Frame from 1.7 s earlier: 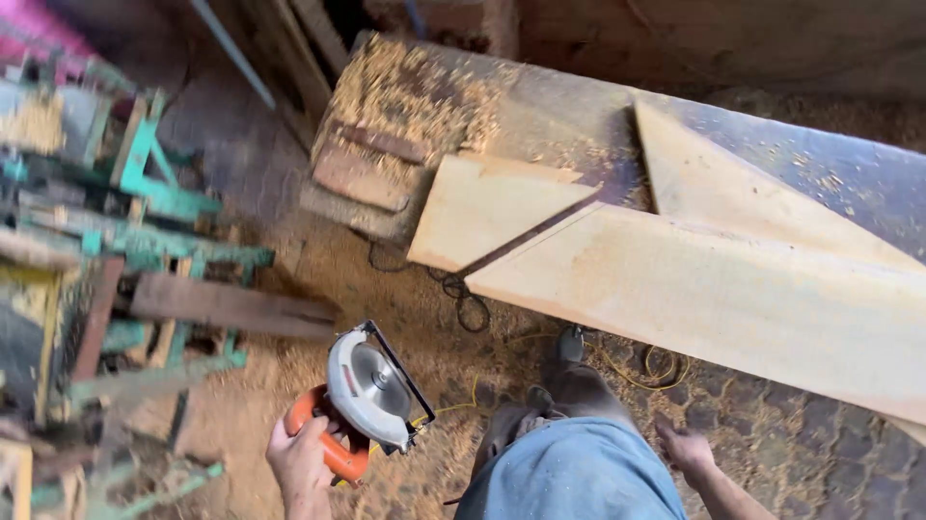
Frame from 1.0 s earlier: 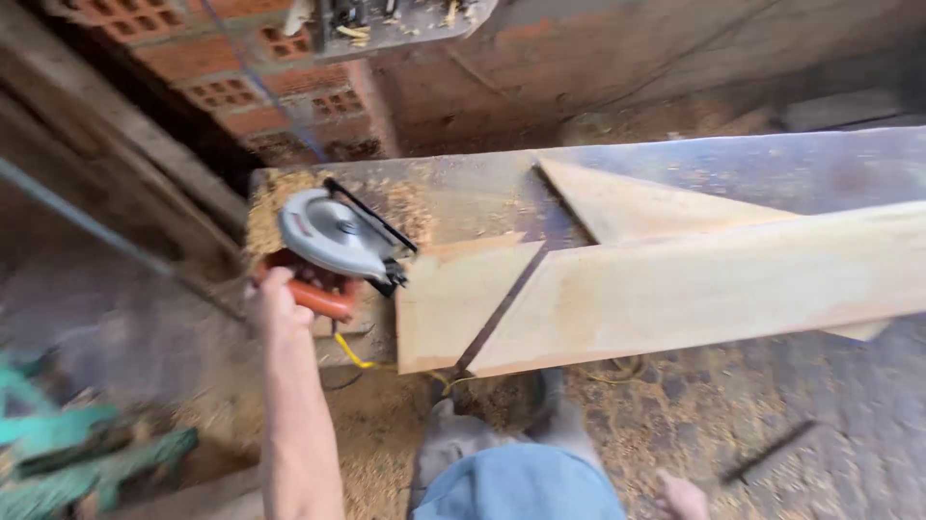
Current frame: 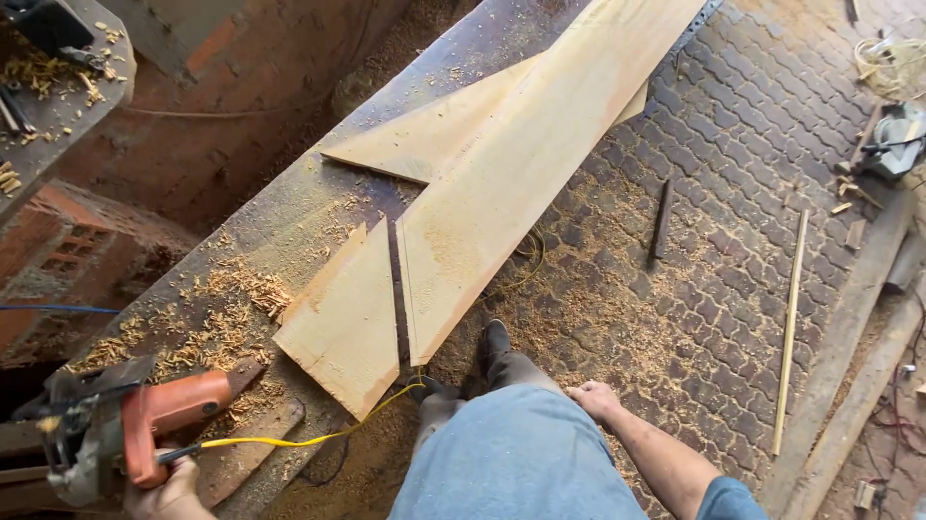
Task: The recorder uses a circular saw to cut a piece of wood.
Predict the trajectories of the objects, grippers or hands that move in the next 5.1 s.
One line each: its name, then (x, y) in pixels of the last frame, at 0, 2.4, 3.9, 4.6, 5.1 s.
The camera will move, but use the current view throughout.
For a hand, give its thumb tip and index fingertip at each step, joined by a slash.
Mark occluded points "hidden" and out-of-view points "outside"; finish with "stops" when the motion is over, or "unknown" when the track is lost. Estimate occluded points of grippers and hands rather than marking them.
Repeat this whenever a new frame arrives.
long wooden plank: (550, 130) (550, 130) (550, 130) (604, 62) (596, 31)
left hand: (122, 462)/(127, 449) (560, 248)/(533, 257) (611, 145)/(602, 165) (574, 126)/(574, 147) (609, 94)/(614, 115)
right hand: (567, 389)/(574, 397) (691, 313)/(691, 321) outside outside outside

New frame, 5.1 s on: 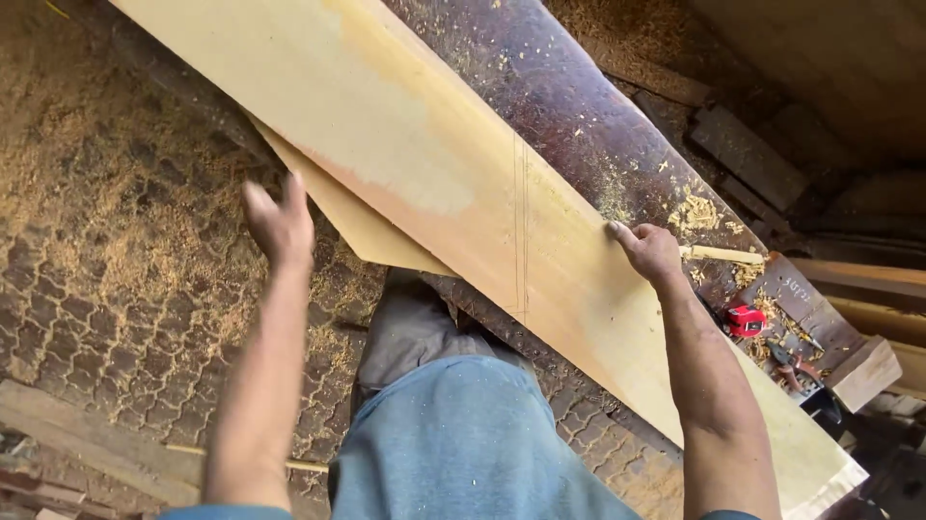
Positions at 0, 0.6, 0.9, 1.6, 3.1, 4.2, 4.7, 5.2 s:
long wooden plank: (477, 195) (491, 222) (495, 252) (491, 230) (489, 253) (480, 47) stops
shorter plank with angled ends: (354, 224) (366, 262) (373, 250) (349, 240) outside stops
left hand: (306, 182)/(295, 200) (343, 244)/(350, 267) (355, 244)/(359, 259) (306, 230)/(321, 245) (432, 329)/(410, 319) (202, 381)/(207, 390) unknown
right hand: (610, 226)/(628, 246) (609, 257)/(623, 278) (609, 274)/(627, 289) (608, 263)/(628, 288) (681, 357)/(689, 351) (189, 298)/(209, 291) outside outside

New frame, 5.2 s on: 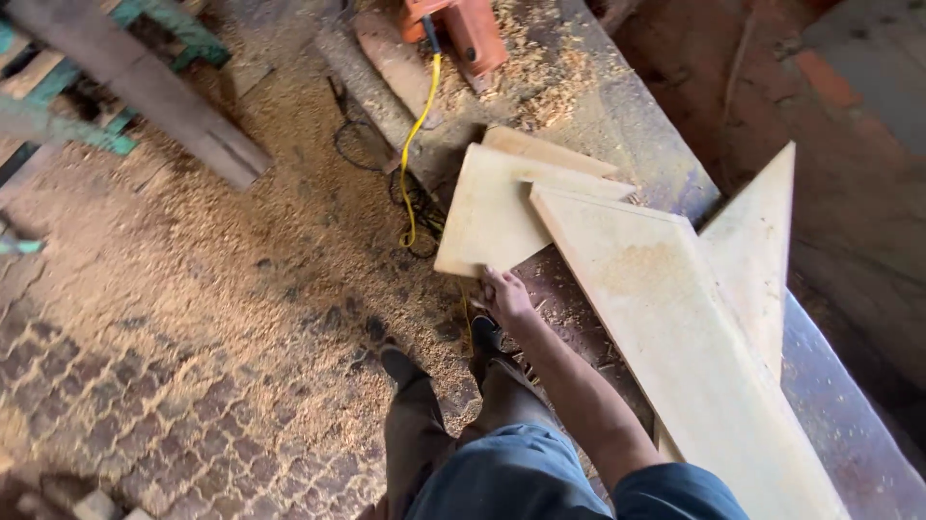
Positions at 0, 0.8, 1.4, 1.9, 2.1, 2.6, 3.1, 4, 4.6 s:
long wooden plank: (694, 354) (720, 354) (722, 424) stops
four-sided wood offcut: (499, 209) (522, 188) (396, 262) (396, 244) (396, 237) (396, 222) (558, 95) hidden hidden
triangular wood offcut: (543, 149) (543, 149) (543, 149) (543, 149) (557, 138) (559, 193) (473, 241) outside outside
left hand: (389, 480)/(382, 466) (514, 211)/(503, 219) (371, 298)/(358, 310) unknown
right hand: (492, 267)/(486, 278) (632, 256)/(619, 255) (595, 237)/(582, 243) (508, 196)/(489, 153) (494, 196)/(485, 162) (528, 242)/(529, 251) (454, 301)/(450, 307) outside outside

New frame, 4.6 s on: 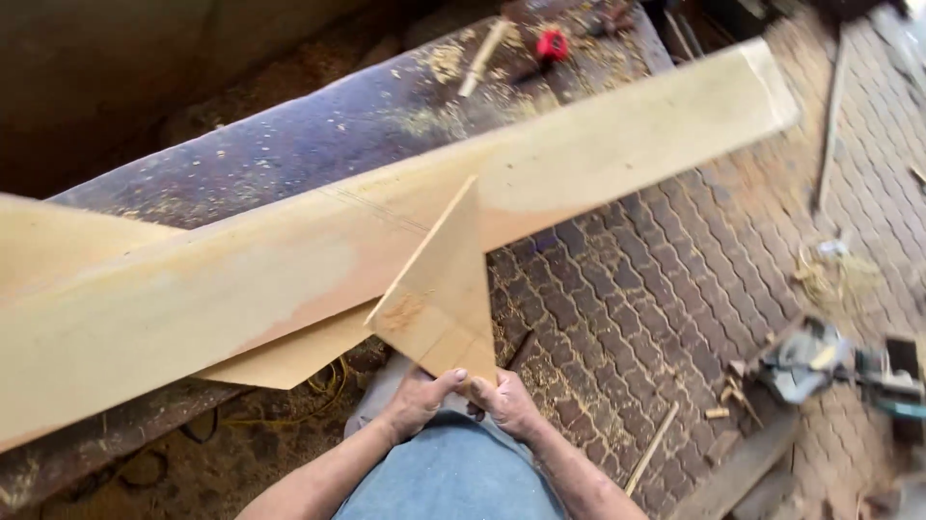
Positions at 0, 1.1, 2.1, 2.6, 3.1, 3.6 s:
long wooden plank: (362, 238) (380, 223) (427, 206) (411, 206) (386, 200) (403, 214)
triangular wood offcut: (441, 296) (562, 306) (602, 269) (587, 276) (491, 219) (439, 124)
left hand: (461, 377)/(466, 367) (592, 360)/(574, 352) (645, 287)/(625, 283) (628, 293)/(611, 287) (526, 198)/(518, 200) (577, 179)/(577, 185)
right hand: (470, 380)/(461, 387) (591, 113)/(582, 82) (599, 104)/(595, 86) (575, 88)/(593, 91) (551, 85)/(563, 87) (563, 91)/(581, 88)

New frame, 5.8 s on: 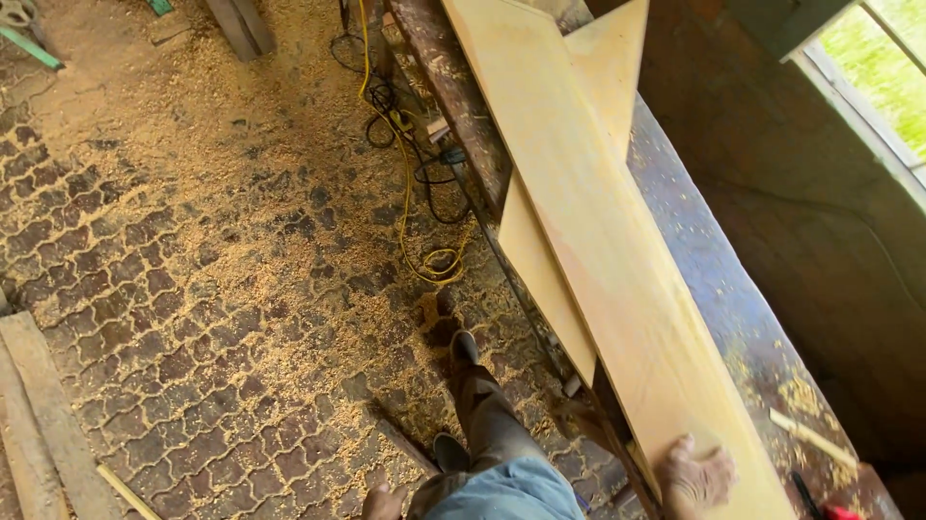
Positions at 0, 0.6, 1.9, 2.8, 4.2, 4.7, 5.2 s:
orange circular saw: hidden hidden outside outside outside (502, 153) (595, 327)
right hand: (682, 436)/(724, 448) (523, 149)/(542, 133) outside outside outside/(272, 35) (70, 409)/(63, 407) outside

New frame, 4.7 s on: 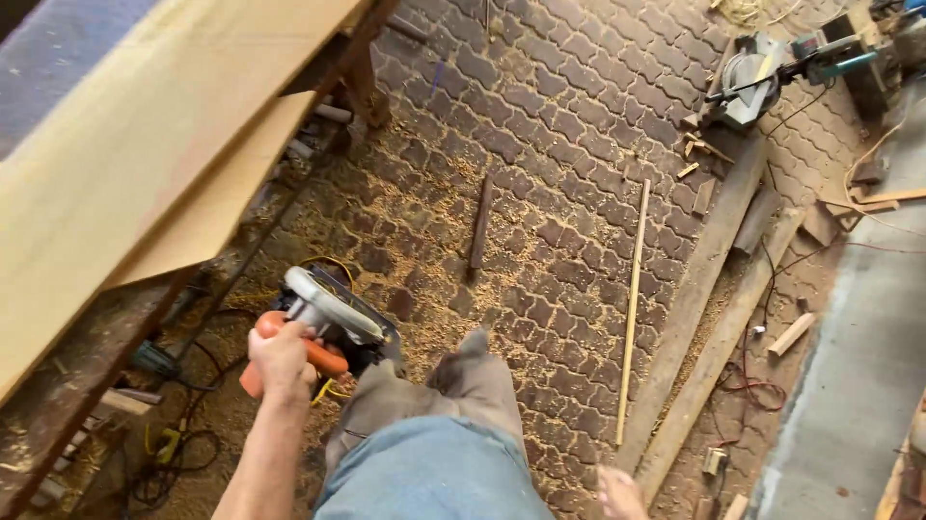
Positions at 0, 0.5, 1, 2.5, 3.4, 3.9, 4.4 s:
orange circular saw: (318, 335) (410, 214) (403, 135) (363, 21) (367, 13) (353, 28) (341, 31)
left hand: (304, 326)/(283, 319) (389, 228)/(370, 229) (413, 154)/(385, 162) (380, 33)/(368, 43) (389, 27)/(376, 38) (363, 38)/(351, 49) (349, 41)/(339, 47)
right hand: (599, 464)/(600, 469) (551, 105)/(554, 93) (400, 1)/outside (304, 15)/outside (305, 10)/outside (308, 20)/outside unknown

